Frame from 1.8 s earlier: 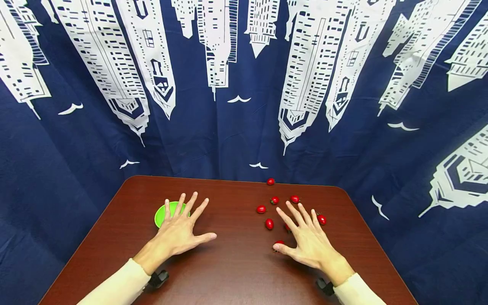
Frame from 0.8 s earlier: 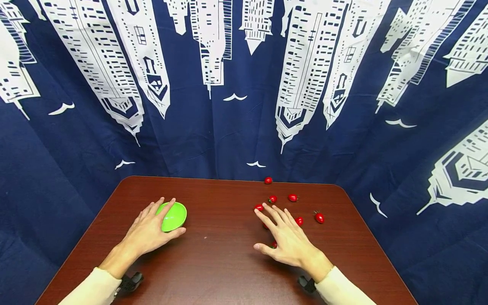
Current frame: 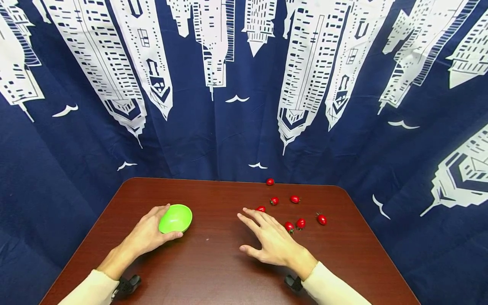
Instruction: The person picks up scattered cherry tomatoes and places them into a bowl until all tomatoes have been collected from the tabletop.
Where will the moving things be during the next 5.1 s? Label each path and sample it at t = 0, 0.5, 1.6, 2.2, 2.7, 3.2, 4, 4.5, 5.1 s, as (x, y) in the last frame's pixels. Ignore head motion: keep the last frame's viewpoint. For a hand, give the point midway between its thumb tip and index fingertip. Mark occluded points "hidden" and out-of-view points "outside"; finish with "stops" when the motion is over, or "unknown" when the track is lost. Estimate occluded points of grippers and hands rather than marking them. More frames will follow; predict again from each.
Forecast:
small green bowl: (175, 219) (181, 223) (210, 230) (221, 233) (227, 233) stops
left hand: (182, 219) (188, 222) (216, 229) (226, 233) (232, 233) stops
right hand: (244, 231) (231, 231) (229, 231) (238, 236) (245, 236) (246, 236) (258, 229) (267, 227) (277, 242)

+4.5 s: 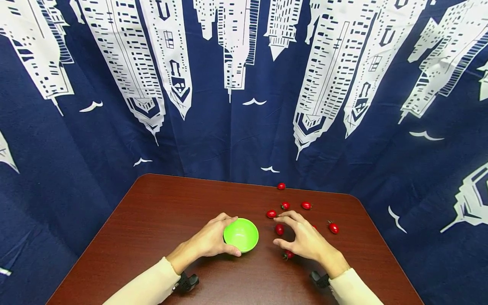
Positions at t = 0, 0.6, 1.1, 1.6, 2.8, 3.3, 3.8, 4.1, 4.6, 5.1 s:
red cherry tomato: (288, 254) (288, 254) (288, 254) (289, 253) (283, 247) (275, 237) (267, 229) (261, 226) (250, 220) (245, 221)
right hand: (279, 231) (288, 248) (288, 255) (289, 255) (284, 249) (276, 240) (268, 232) (262, 229) (252, 223) (246, 223)

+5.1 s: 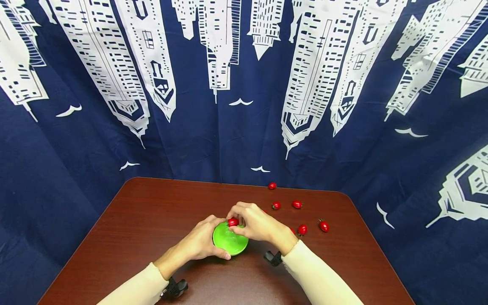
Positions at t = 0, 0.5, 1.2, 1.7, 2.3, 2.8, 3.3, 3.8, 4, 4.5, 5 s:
red cherry tomato: (233, 223) (230, 231) (231, 238) stops
right hand: (235, 225) (233, 227) (237, 226) (249, 224) (265, 224) (271, 230) stops

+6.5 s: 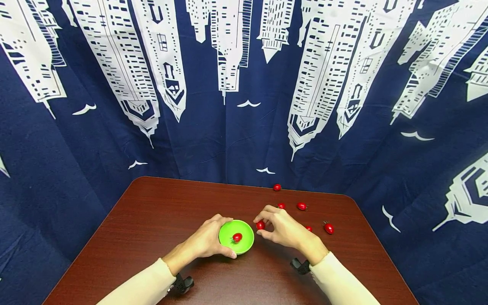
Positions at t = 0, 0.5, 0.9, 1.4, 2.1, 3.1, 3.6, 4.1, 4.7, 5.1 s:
red cherry tomato: (260, 225) (253, 225) (246, 225) (236, 226) (231, 235) (232, 241) stops
right hand: (262, 228) (255, 227) (248, 228) (238, 230) (233, 232) (247, 231) (259, 226) (277, 220) (300, 212) (313, 212)

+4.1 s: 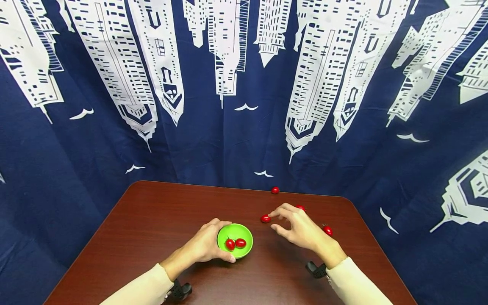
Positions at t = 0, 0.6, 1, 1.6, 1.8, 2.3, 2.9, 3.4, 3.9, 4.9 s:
red cherry tomato: (327, 230) (327, 230) (327, 230) (327, 230) (327, 230) (327, 230) (328, 229) (328, 229) (326, 226) (310, 218)
right hand: (275, 222) (298, 214) (311, 214) (322, 222) (324, 224) (327, 228) (328, 230) (327, 229) (326, 225) (311, 215)

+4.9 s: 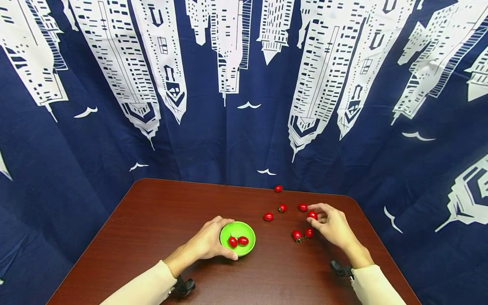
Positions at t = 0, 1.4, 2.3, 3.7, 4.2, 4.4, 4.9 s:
red cherry tomato: (313, 217) (272, 218) (248, 221) (236, 237) stops
right hand: (313, 214) (274, 219) (251, 223) (243, 222) (249, 223) (253, 223) (265, 223)

